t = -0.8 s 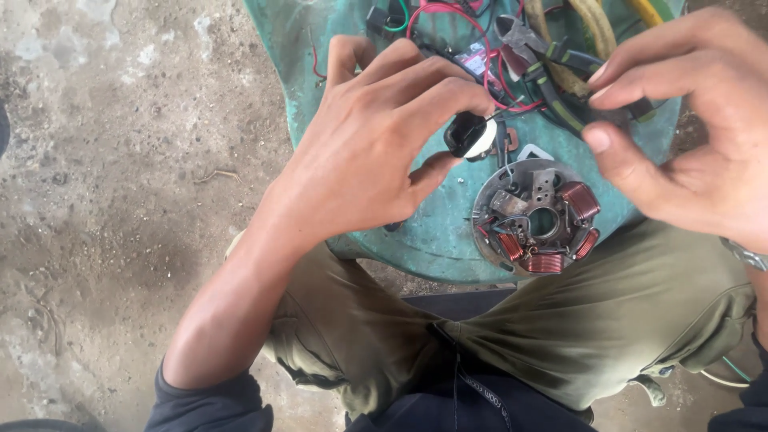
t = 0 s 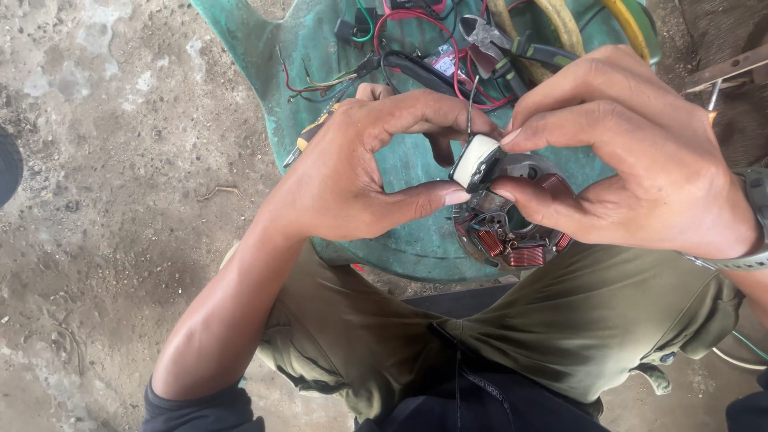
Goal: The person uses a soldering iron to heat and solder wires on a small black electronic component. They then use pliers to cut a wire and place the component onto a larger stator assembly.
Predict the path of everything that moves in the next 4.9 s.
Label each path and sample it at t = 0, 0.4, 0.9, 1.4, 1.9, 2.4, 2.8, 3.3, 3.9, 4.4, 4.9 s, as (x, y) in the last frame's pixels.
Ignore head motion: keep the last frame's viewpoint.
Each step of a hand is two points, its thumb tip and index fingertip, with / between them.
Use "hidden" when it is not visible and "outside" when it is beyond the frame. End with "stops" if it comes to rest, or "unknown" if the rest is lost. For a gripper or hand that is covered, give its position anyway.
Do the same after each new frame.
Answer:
small black coil with white wrapping and wire lead: (478, 163) (480, 171) (433, 179) (381, 187) (387, 194) (395, 215) (398, 224) (395, 229) (410, 234) (406, 226) (417, 224)
left hand: (468, 193)/(480, 133) (474, 199)/(490, 138) (438, 202)/(437, 146) (390, 204)/(378, 163) (396, 215)/(385, 172) (403, 228)/(397, 191) (401, 234)/(398, 201) (399, 239)/(393, 207) (420, 244)/(407, 212) (410, 237)/(403, 208) (422, 235)/(413, 208)
right hand: (494, 180)/(519, 144) (477, 205)/(513, 145) (507, 207)/(495, 195) (467, 230)/(456, 234) (464, 232)/(457, 235) (465, 213)/(455, 217) (472, 215)/(463, 218) (461, 227)/(454, 233) (454, 219)/(447, 222) stops

